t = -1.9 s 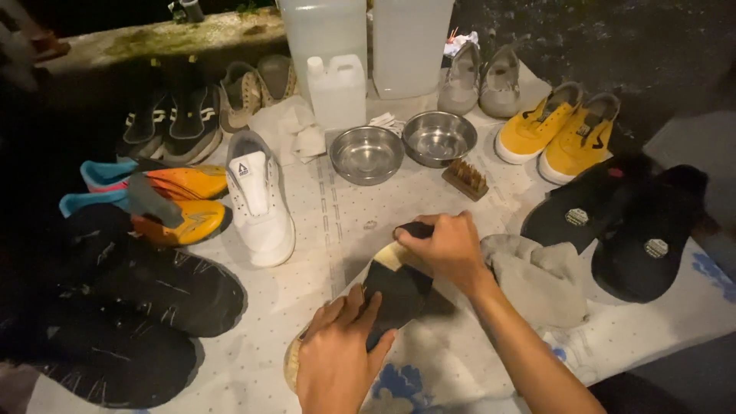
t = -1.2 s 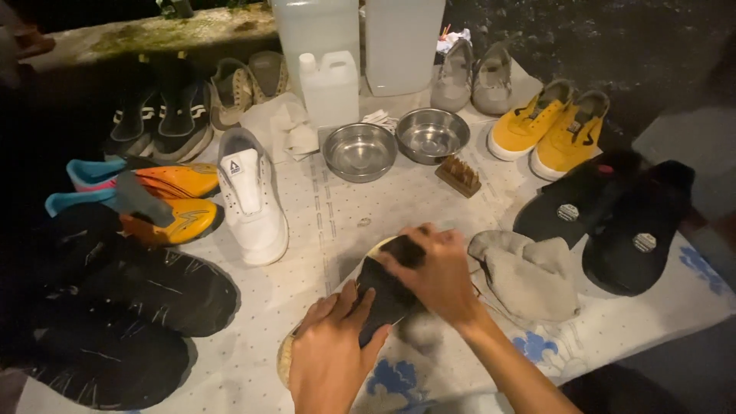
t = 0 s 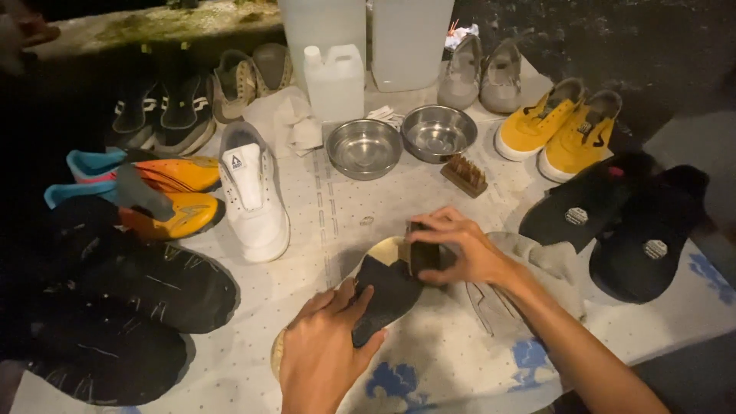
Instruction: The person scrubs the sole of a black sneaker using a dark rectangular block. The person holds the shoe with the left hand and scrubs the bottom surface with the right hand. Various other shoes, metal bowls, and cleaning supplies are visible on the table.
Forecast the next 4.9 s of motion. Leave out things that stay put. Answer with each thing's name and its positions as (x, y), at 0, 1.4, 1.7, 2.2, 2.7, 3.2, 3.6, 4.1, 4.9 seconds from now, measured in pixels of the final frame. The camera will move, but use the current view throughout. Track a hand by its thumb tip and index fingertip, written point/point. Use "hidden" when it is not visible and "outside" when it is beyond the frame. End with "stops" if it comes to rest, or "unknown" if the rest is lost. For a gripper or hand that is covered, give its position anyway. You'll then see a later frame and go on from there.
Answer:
dark rectangular scrubbing block: (424, 252) (434, 260) (432, 254) (430, 251) (434, 253) (431, 251) (417, 245) (422, 234) (403, 249)
left hand: (379, 336)/(367, 295) (368, 326)/(353, 292) (366, 327)/(352, 289) (367, 328)/(354, 292) (368, 334)/(358, 299) (372, 335)/(361, 299) (379, 337)/(368, 300) (386, 345)/(371, 303) (381, 345)/(367, 305)
right hand: (427, 278)/(407, 240) (443, 289)/(416, 251) (433, 281)/(414, 243) (429, 276)/(411, 241) (438, 278)/(418, 239) (433, 273)/(413, 237) (412, 262)/(404, 231) (407, 235)/(419, 231) (381, 262)/(399, 235)

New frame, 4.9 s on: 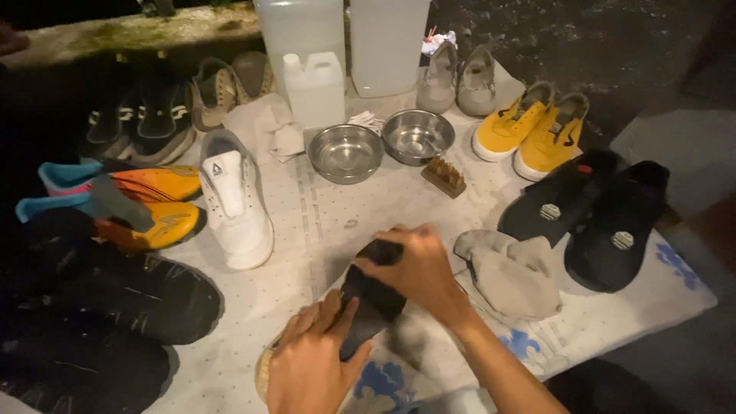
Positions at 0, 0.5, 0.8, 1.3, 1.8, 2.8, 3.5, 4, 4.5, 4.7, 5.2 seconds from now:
dark rectangular scrubbing block: (383, 252) (402, 246) (404, 241) (411, 237) (408, 235) (404, 238) (383, 249) (387, 242) (395, 244) (404, 238) (404, 243)
right hand: (362, 265)/(378, 238) (392, 266)/(394, 234) (392, 258)/(395, 230) (399, 253)/(404, 226) (398, 254)/(399, 222) (398, 257)/(391, 228) (363, 267)/(370, 242) (373, 256)/(381, 229) (381, 258)/(388, 227) (387, 245)/(399, 234) (387, 251)/(400, 230)

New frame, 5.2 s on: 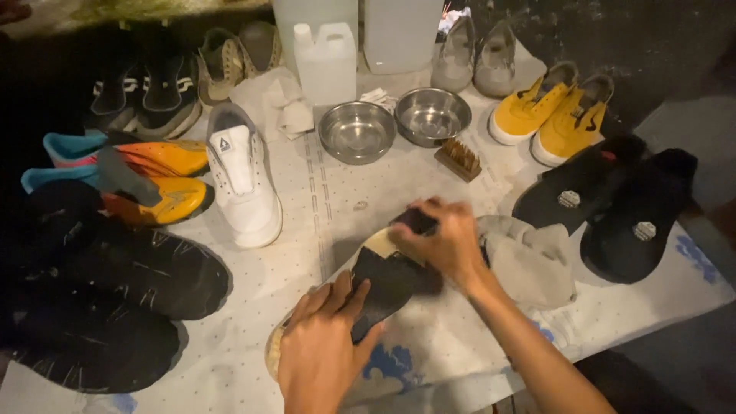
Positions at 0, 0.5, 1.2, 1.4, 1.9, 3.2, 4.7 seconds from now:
sneaker with black and cream sole: (360, 293) (355, 291) (351, 291) (351, 291) (349, 288) (349, 285) (352, 276)
dark rectangular scrubbing block: (415, 222) (415, 223) (425, 236) (425, 237) (430, 234) (438, 231) (347, 125)
left hand: (374, 328)/(360, 289) (372, 329)/(358, 288) (367, 322)/(355, 284) (365, 320)/(355, 284) (363, 318)/(353, 280) (361, 314)/(348, 276) (367, 316)/(356, 266)
right hand: (397, 230)/(412, 209) (407, 243)/(407, 206) (432, 265)/(409, 227) (430, 263)/(405, 227) (437, 265)/(414, 225) (453, 246)/(428, 211) (473, 224)/(482, 210)

